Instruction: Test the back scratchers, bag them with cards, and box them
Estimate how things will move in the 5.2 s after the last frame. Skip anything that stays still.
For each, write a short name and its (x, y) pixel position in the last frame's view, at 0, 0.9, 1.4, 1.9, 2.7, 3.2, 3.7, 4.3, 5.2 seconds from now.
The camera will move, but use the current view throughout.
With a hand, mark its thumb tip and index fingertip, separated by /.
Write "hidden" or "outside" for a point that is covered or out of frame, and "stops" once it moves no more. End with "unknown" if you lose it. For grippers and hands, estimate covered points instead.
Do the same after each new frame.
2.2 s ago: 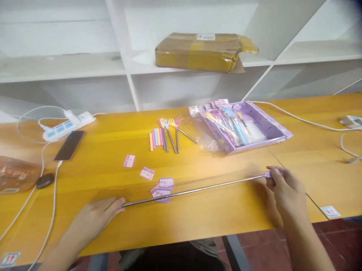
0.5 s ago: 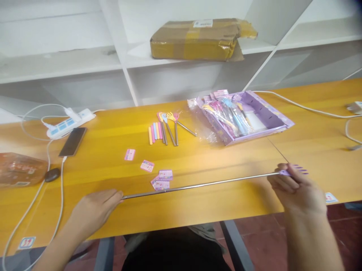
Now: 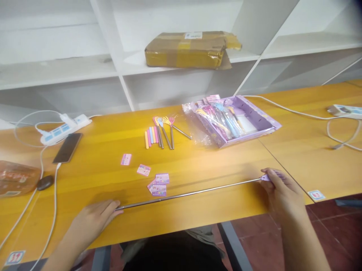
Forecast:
purple telescopic back scratcher: (192, 193) (183, 202) (174, 201) (167, 206) (189, 199) (184, 196) (187, 199) (158, 172) (160, 163)
left hand: (120, 210)/(118, 207) (177, 210)/(172, 210) (174, 205)/(169, 203) (163, 207)/(166, 205) (112, 210)/(110, 214) (118, 209)/(114, 209) (129, 217)/(126, 218) (155, 175)/(152, 176) (147, 175)/(155, 173)

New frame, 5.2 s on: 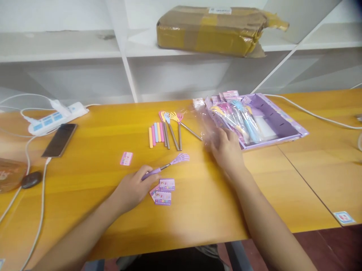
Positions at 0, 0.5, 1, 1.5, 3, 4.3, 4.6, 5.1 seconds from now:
purple telescopic back scratcher: (166, 166) (162, 161) (168, 166) (175, 178) (174, 176) (168, 181) (166, 181) (153, 171)
clear plastic bag: (205, 126) (203, 125) (149, 153) (146, 182) (125, 166) (144, 174) (146, 171) (133, 164)
left hand: (150, 180)/(159, 177) (149, 176)/(157, 176) (164, 193)/(168, 184) (164, 198)/(169, 200) (135, 164)/(137, 167) (154, 180)/(155, 175) (154, 179)/(154, 176) (139, 165)/(138, 165)
right hand: (210, 141)/(214, 129) (212, 141)/(211, 135) (178, 180)/(172, 178) (168, 189)/(160, 180) (178, 179)/(181, 189) (173, 183)/(166, 172) (172, 184)/(166, 169) (177, 178)/(170, 164)

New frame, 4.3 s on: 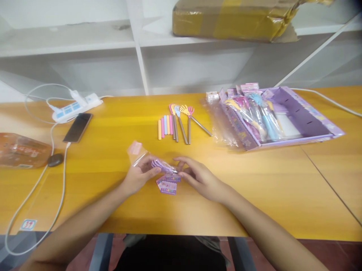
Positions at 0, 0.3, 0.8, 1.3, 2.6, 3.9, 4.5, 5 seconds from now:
purple telescopic back scratcher: (175, 170) (172, 170) (160, 159) (157, 162) (142, 154) (153, 160) (150, 159) (155, 163)
clear plastic bag: (152, 162) (154, 160) (142, 152) (135, 150) (143, 155) (147, 153) (144, 154) (151, 159)
left hand: (161, 168)/(162, 164) (161, 167)/(161, 165) (148, 152)/(146, 153) (156, 160)/(158, 160) (159, 163)/(161, 168) (176, 197)/(176, 184) (172, 186)/(175, 180) (173, 187)/(176, 183)
right hand: (179, 173)/(173, 162) (178, 173)/(173, 159) (184, 169)/(177, 155) (178, 179)/(172, 158) (189, 168)/(179, 164) (172, 190)/(168, 179) (175, 179)/(173, 167) (174, 178)/(180, 179)

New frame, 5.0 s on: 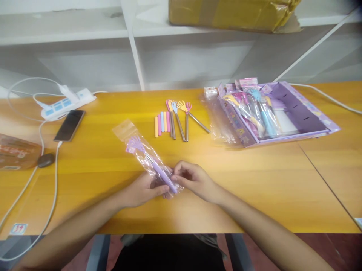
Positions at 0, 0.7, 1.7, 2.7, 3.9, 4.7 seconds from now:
purple telescopic back scratcher: (152, 163) (153, 163) (168, 186) (165, 210) (167, 216) (167, 219)
clear plastic bag: (148, 158) (149, 157) (167, 180) (165, 206) (167, 216) (167, 219)
purple printed card: (170, 175) (170, 175) (170, 175) (170, 175) hidden (178, 162)
left hand: (171, 186)/(173, 183) (170, 190)/(173, 186) (170, 215)/(175, 207) (162, 170)/(160, 156) (163, 170)/(167, 168) (164, 171)/(171, 167)
right hand: (171, 178)/(178, 178) (171, 183)/(180, 191) (175, 176)/(167, 174) (180, 172)/(177, 168) (176, 179)/(175, 182) (180, 166)/(178, 164)

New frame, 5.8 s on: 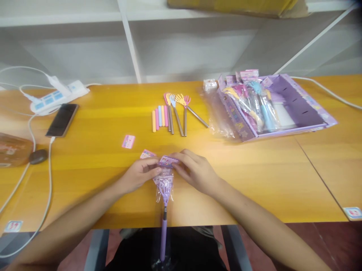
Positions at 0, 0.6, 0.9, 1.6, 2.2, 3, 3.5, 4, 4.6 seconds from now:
purple telescopic back scratcher: (165, 216) (164, 216) (164, 217) (163, 219) (164, 222) (162, 224) (161, 223) (160, 221) (160, 207)
clear plastic bag: (164, 216) (164, 216) (163, 217) (163, 218) (163, 219) (162, 219) (161, 219) (160, 218) (160, 207)
purple printed card: (167, 162) (166, 162) (165, 162) (165, 168) (166, 173) (163, 175) (161, 174) (161, 177) (166, 161)
left hand: (164, 169)/(170, 165) (163, 167)/(168, 165) (163, 168)/(167, 167) (164, 169)/(168, 168) (165, 172)/(167, 160) (159, 161)/(160, 167) (157, 159)/(155, 167) (157, 160)/(156, 166) (163, 166)/(162, 166)
right hand: (175, 165)/(169, 158) (176, 165)/(174, 162) (175, 167)/(171, 161) (173, 173)/(163, 164) (171, 179)/(160, 168) (171, 181)/(162, 169) (172, 180)/(160, 170) (171, 182)/(158, 169) (177, 172)/(166, 156)

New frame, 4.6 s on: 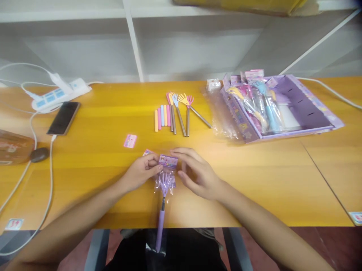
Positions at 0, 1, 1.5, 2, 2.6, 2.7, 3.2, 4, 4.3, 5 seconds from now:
purple telescopic back scratcher: (162, 208) (156, 211) (157, 211) (164, 199) (216, 124) (267, 89) (263, 101) (269, 107) stops
clear plastic bag: (162, 208) (155, 211) (156, 211) (163, 199) (218, 118) (275, 77) (262, 98) (269, 103) stops
purple printed card: (168, 161) (158, 162) (158, 163) (151, 152) (248, 40) outside (257, 74) (260, 73) stops
yellow-headed back scratcher: (195, 111) (195, 111) (195, 111) (195, 111) (195, 111) (195, 111) (195, 111) (195, 111) (194, 109) (207, 99)
yellow-orange handle sleeve: (156, 120) (156, 120) (156, 120) (156, 120) (156, 120) (156, 120) (156, 120) (156, 120) (156, 120) (151, 115)
left hand: (165, 166)/(164, 166) (161, 160)/(159, 162) (161, 161)/(158, 162) (151, 152)/(146, 155) (149, 150)/(151, 151) (149, 150)/(152, 152) (147, 151)/(152, 154) (152, 153)/(151, 156) (154, 142)/(150, 142) (152, 120)/(148, 123)
right hand: (180, 173)/(169, 156) (176, 181)/(159, 173) (179, 177)/(164, 175) (162, 197)/(164, 193) (225, 120)/(218, 130) (277, 85)/(261, 101) (257, 104)/(260, 96) (264, 111)/(257, 108) (204, 119)/(204, 119) (200, 120)/(202, 124)

